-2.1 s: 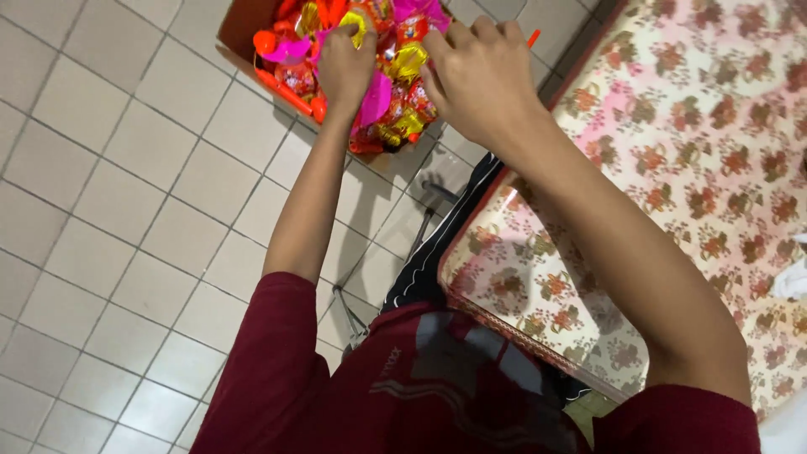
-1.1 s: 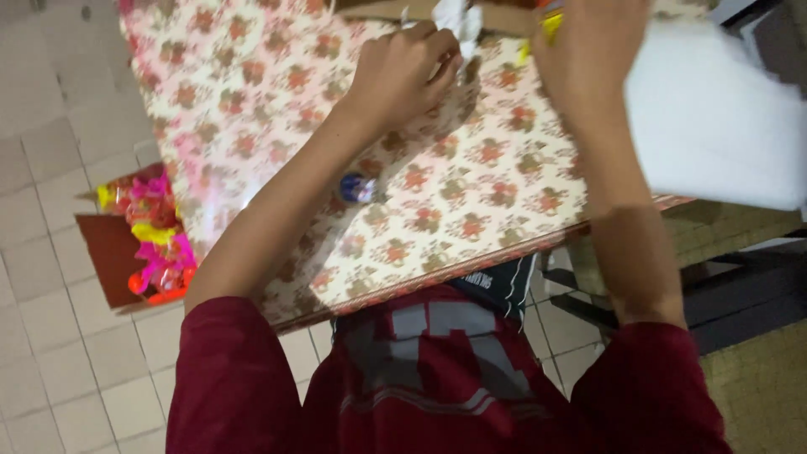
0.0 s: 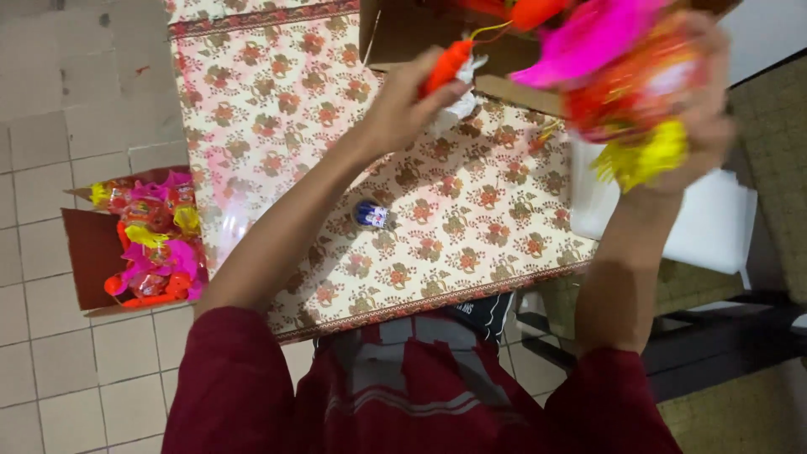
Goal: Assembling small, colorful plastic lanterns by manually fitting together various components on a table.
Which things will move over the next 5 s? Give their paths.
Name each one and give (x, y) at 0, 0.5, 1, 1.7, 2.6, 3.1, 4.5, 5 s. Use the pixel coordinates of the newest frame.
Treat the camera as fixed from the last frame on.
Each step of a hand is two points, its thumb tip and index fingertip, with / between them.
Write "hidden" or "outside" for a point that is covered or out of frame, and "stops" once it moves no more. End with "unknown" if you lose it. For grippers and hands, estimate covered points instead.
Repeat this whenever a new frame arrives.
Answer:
red plastic lantern with pink top and yellow tassel: (624, 82) (484, 98) stops
orange tube lantern handle: (443, 72) (385, 104) (379, 120) (390, 130) (387, 133) (384, 131) (349, 119) (351, 114)
small orange handle cap: (463, 48) (404, 95) (400, 110) (417, 132) (407, 122) (397, 126) (413, 146) (418, 143)
left hand: (464, 89)/(456, 95) (375, 108)/(380, 104) (381, 129)/(378, 104) (396, 139)/(402, 122) (390, 146)/(389, 133) (389, 147)/(389, 131) (366, 126)/(366, 112) (370, 121)/(374, 101)
right hand: (682, 118)/(688, 39) (499, 130)/(498, 76) (497, 99)/(483, 88) (408, 142)/(413, 120) (396, 132)/(399, 113) (390, 135)/(392, 121) (406, 159)/(400, 145) (377, 238)/(364, 205)

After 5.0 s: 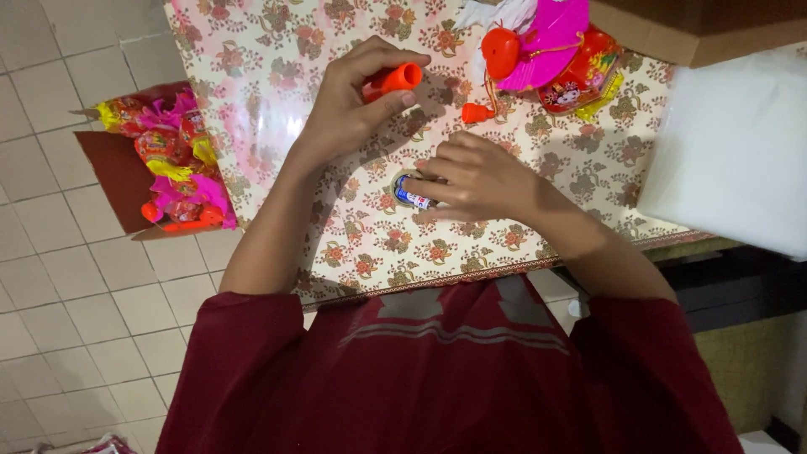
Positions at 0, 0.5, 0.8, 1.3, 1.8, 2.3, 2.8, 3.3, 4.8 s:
orange tube lantern handle: (393, 81) (409, 105) (419, 118) (428, 119) (434, 133) (413, 110) (424, 123) (436, 129) (441, 100)
small orange handle cap: (475, 113) (475, 113) (475, 113) (475, 113) (475, 113) (461, 113) (454, 125) (450, 133) (479, 107)
blue and white battery: (416, 187) (456, 146) (452, 127) hidden hidden hidden hidden hidden hidden
blue and white battery: (414, 198) (451, 157) (461, 135) (458, 141) (456, 136) hidden hidden hidden hidden
left hand: (418, 92)/(424, 60) (430, 120)/(441, 90) (437, 135)/(453, 103) (441, 137)/(457, 110) (451, 146)/(465, 120) (432, 111)/(439, 97) (445, 139)/(443, 118) (451, 137)/(441, 143) (434, 102)/(438, 83)
right hand: (419, 218)/(405, 181) (461, 151)/(456, 135) (455, 134)/(458, 116) (466, 145)/(481, 135) (461, 148)/(465, 140) (471, 116)/(460, 85) (445, 127)/(448, 110) (442, 138)/(448, 128) (463, 119)/(474, 94)

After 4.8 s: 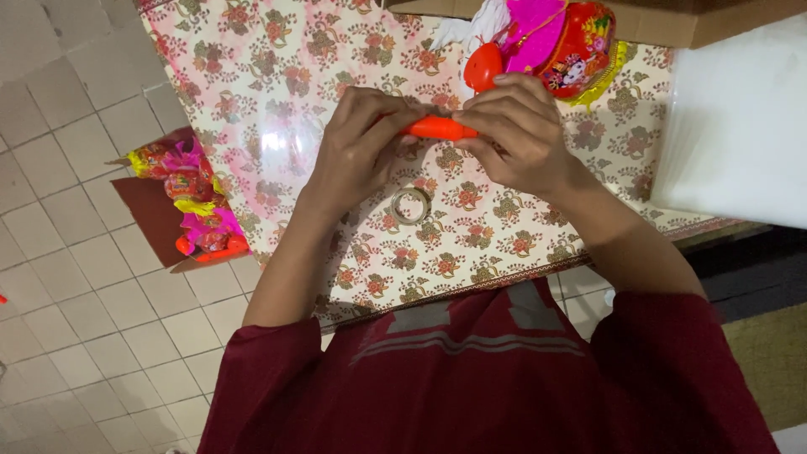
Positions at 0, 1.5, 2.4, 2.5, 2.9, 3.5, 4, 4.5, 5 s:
orange tube lantern handle: (425, 127) (405, 148) (416, 132) (418, 140) (420, 143) (428, 142) (436, 151) (442, 144) (423, 139)
small orange handle cap: (464, 129) (451, 148) (450, 135) (453, 141) (454, 143) (454, 143) (461, 154) (463, 141) (448, 126)
left hand: (419, 130)/(419, 113) (422, 162)/(419, 138) (421, 149)/(417, 127) (427, 151)/(419, 125) (429, 158)/(414, 134) (433, 155)/(421, 136) (445, 161)/(431, 147) (455, 158)/(447, 130) (415, 147)/(425, 125)
right hand: (449, 143)/(457, 116) (444, 155)/(450, 140) (440, 150)/(451, 136) (443, 149)/(454, 136) (442, 150)/(453, 135) (443, 151)/(451, 133) (459, 158)/(455, 132) (460, 141)/(451, 123) (479, 124)/(470, 108)

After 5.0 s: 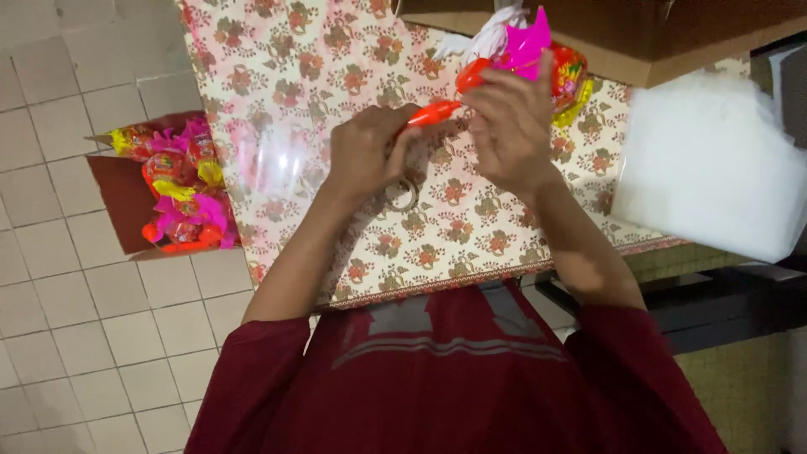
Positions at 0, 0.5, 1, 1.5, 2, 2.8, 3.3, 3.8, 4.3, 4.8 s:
red plastic lantern with pink top and yellow tassel: (552, 76) (527, 77) (479, 100) (475, 98) (474, 94) (528, 57) (521, 87) stops
orange tube lantern handle: (424, 117) (396, 80) (401, 79) (392, 82) (400, 77) (406, 108) (415, 117) (428, 123) (427, 127) (436, 146)
small orange handle cap: (446, 108) (411, 59) (415, 56) (403, 64) (414, 55) (435, 95) (446, 123) (444, 123) (440, 128) (447, 146)
left hand: (416, 120)/(426, 108) (385, 92)/(401, 84) (390, 93)/(408, 81) (385, 91)/(398, 77) (388, 95)/(392, 70) (418, 117)/(404, 94) (428, 124)/(425, 104) (424, 129)/(424, 113) (420, 135)/(418, 122) (431, 152)/(425, 143)
right hand: (473, 112)/(466, 96) (498, 90)/(539, 21) (514, 71)/(510, 40) (506, 69)/(506, 36) (503, 68)/(506, 36) (512, 62)/(545, 13) (470, 125)/(459, 108) (421, 137)/(444, 107) (425, 134)/(443, 113) (435, 162)/(451, 132)

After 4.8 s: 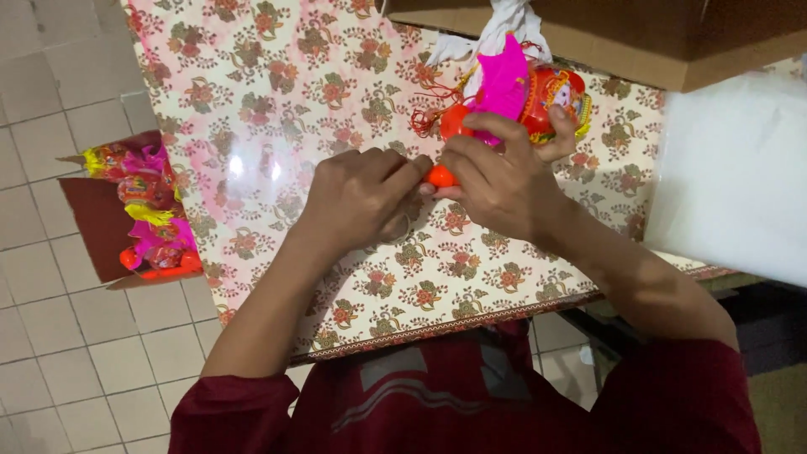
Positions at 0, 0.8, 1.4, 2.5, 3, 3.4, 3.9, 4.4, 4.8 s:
orange tube lantern handle: (432, 177) (437, 191) (433, 204) (422, 181) (422, 179) (416, 165) (395, 137) (406, 169) (426, 188)
small orange handle cap: (446, 177) (452, 192) (446, 207) (442, 190) (440, 188) (447, 163) (420, 128) (431, 164) (459, 185)
left hand: (427, 184)/(419, 172) (434, 195)/(419, 185) (430, 216)/(419, 205) (433, 191)/(411, 176) (419, 181)/(408, 178) (423, 174)/(414, 158) (408, 154)/(402, 138) (407, 172)/(406, 155) (442, 189)/(434, 168)
right hand: (433, 197)/(451, 158) (427, 208)/(450, 172) (431, 224)/(449, 184) (429, 190)/(449, 164) (427, 195)/(438, 164) (442, 343)/(442, 337) (441, 272)/(427, 261) (448, 352)/(460, 351) (509, 319)/(482, 288)

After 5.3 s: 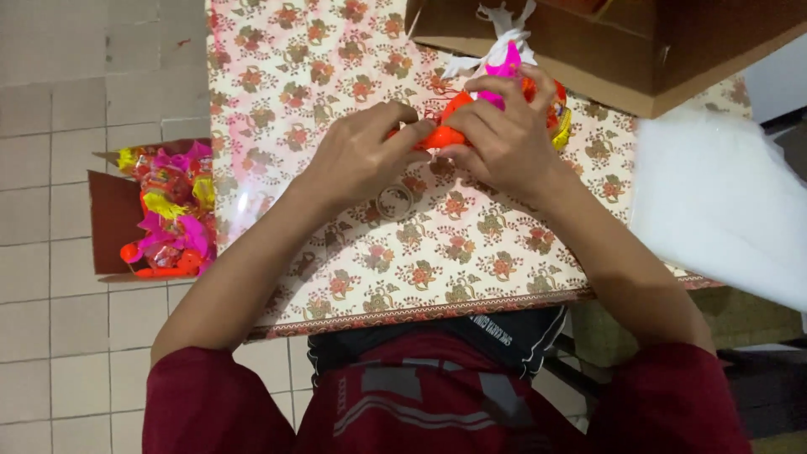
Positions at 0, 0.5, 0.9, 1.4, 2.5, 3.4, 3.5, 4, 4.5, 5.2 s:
orange tube lantern handle: (416, 137) (446, 153) (434, 159) (445, 155) (436, 159) (403, 138) (399, 144) (419, 171) (375, 156) (360, 119)
small orange handle cap: (441, 136) (466, 152) (467, 157) (470, 151) (457, 157) (446, 171) (446, 171) (446, 171) (446, 171) hidden
blue and white battery: hidden hidden hidden hidden hidden hidden hidden (437, 176) (398, 199) (398, 200)
left hand: (435, 147)/(429, 128) (437, 158)/(437, 145) (446, 180)/(434, 144) (439, 166)/(447, 135) (434, 159)/(442, 153) (408, 111)/(415, 141) (408, 112)/(422, 129) (436, 179)/(429, 187) (399, 175)/(378, 172) (411, 150)/(408, 140)
right hand: (443, 149)/(451, 125) (445, 170)/(460, 143) (454, 174)/(469, 148) (456, 155)/(465, 136) (446, 159)/(457, 146) (446, 188)/(428, 156) (428, 200)/(415, 176) (439, 179)/(441, 166) (411, 222)/(408, 215) (428, 169)/(425, 153)

